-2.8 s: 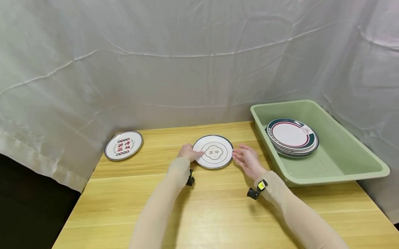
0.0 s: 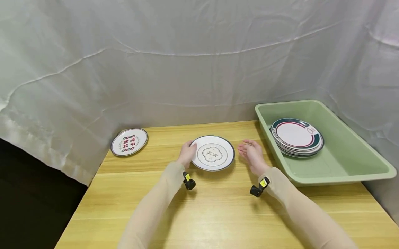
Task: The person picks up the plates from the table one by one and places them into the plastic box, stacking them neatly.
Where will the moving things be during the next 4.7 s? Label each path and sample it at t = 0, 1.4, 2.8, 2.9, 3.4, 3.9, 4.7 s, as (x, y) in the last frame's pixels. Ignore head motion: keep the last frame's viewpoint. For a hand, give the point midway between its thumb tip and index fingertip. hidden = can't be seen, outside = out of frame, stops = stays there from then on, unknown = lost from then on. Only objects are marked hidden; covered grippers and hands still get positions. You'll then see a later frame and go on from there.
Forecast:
white plate with flower outline: (212, 154) (222, 143) (226, 149) (227, 149) (230, 147) (234, 143) (255, 130)
left hand: (197, 142) (204, 135) (207, 141) (207, 140) (207, 141) (212, 142) (232, 142)
right hand: (244, 144) (241, 133) (241, 145) (242, 144) (245, 144) (249, 141) (270, 129)

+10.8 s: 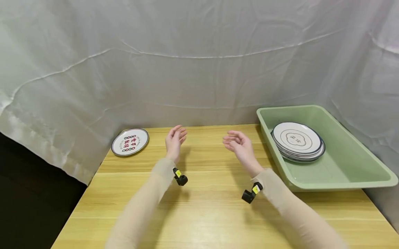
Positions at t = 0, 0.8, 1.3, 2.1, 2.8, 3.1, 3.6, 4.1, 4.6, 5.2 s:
white plate with red characters: (130, 142) (130, 142) (130, 142) (130, 143) (134, 143) (135, 144) (142, 147) (155, 149) stops
left hand: (182, 128) (139, 145) (134, 150) (136, 150) (142, 150) (144, 152) (151, 157) (156, 161) (133, 149) (139, 151)
right hand: (230, 137) (213, 150) (212, 153) (210, 152) (210, 152) (210, 153) (208, 154) (208, 155) (204, 154) (200, 158)

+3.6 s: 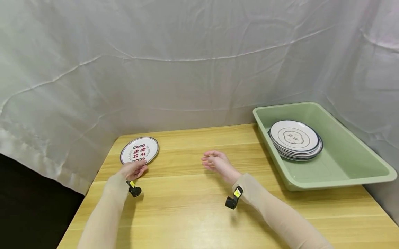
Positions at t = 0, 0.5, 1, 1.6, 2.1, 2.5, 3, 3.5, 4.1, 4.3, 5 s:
white plate with red characters: (139, 152) (152, 154) (152, 154) (152, 153) (152, 153) (154, 155) (154, 155) (156, 153) (158, 155) (160, 155) (175, 154)
left hand: (148, 162) (154, 166) (130, 155) (136, 156) (143, 160) (145, 160) (142, 157) (144, 154) (145, 155) (147, 154) (162, 151)
right hand: (205, 156) (205, 158) (201, 157) (197, 162) (198, 161) (197, 162) (193, 163) (193, 164) (196, 163) (197, 163) (209, 161)

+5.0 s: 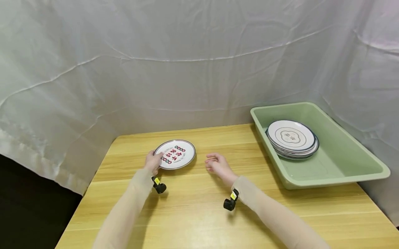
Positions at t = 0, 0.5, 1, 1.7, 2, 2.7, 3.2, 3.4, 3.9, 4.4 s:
white plate with red characters: (174, 154) (188, 152) (197, 150) (204, 151) (211, 152) (217, 153) (218, 154) (219, 154) (227, 146) (242, 136)
left hand: (161, 151) (174, 146) (184, 144) (190, 143) (195, 144) (200, 146) (202, 146) (203, 145) (205, 138) (215, 134)
right hand: (208, 161) (221, 156) (230, 146) (228, 142) (228, 143) (231, 145) (233, 146) (235, 146) (243, 141) (261, 133)

